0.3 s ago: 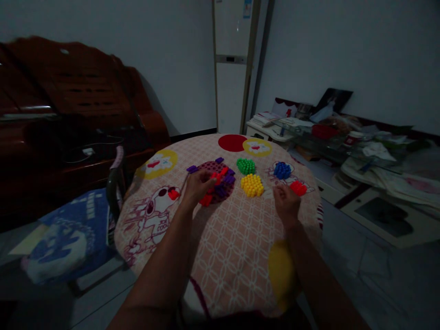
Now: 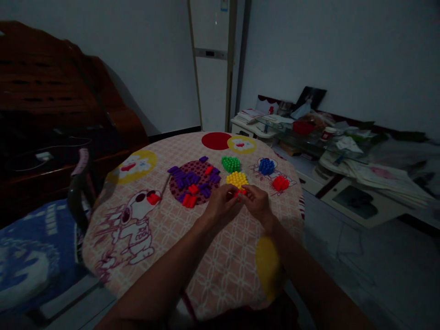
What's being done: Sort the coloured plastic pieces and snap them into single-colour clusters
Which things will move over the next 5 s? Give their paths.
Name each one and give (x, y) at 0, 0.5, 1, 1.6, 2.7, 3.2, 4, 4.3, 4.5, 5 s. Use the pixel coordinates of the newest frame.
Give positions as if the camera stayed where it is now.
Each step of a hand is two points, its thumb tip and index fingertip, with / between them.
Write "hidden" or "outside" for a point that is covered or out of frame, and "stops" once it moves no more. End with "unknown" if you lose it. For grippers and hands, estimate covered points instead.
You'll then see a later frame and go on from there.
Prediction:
red plastic piece: (240, 192) (242, 191) (268, 188) (288, 185) hidden hidden hidden hidden hidden hidden
red plastic piece: (189, 201) (189, 201) (189, 201) (189, 201) (192, 199) (231, 199) (279, 191) (279, 191) hidden hidden
left hand: (240, 197)/(239, 195) (244, 196)/(242, 193) (236, 198)/(241, 189) (236, 198)/(240, 190) (193, 195)/(193, 192) (234, 193)/(231, 194) (241, 199)/(237, 198) (240, 200)/(237, 198) (240, 200)/(238, 199) (231, 195)/(232, 194)

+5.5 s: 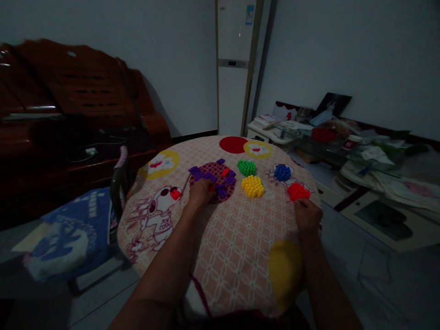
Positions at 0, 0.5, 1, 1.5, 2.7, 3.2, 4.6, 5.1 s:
red plastic piece: (218, 187) (224, 186) (231, 185) (278, 205) (292, 190) hidden hidden hidden
red plastic piece: (225, 171) (225, 171) (225, 171) (225, 171) (225, 171) (225, 171) (291, 188) hidden
left hand: (213, 191)/(213, 186) (208, 183)/(210, 180) (226, 178)/(228, 178) (271, 202)/(274, 202) (287, 194)/(288, 187) (262, 171)/(264, 165) (286, 186)/(288, 186) (258, 181)/(262, 174)

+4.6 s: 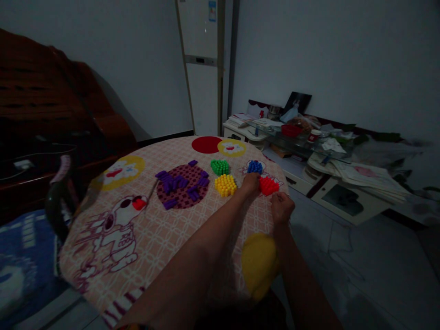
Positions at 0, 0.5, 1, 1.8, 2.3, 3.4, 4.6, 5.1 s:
red plastic piece: (139, 204) (139, 204) (167, 197) (211, 187) (261, 186) hidden hidden hidden
left hand: (258, 182)/(261, 181) (230, 180)/(234, 172) (147, 204)/(143, 202) (210, 192)/(212, 186) (259, 192)/(260, 184) (181, 183)/(182, 176) (166, 183)/(168, 171) (166, 172)/(168, 167)

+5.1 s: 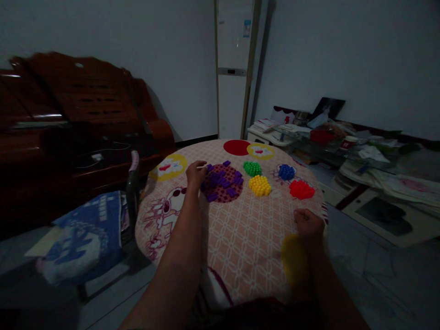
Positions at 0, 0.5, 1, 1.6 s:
purple plastic piece: (208, 168) (285, 210) (280, 206) (289, 199)
left hand: (208, 168)/(209, 164) (283, 205)/(284, 203) unknown
right hand: (296, 212)/(294, 214) (283, 214)/(285, 208) (283, 212)/(284, 205) (286, 204)/(285, 202)

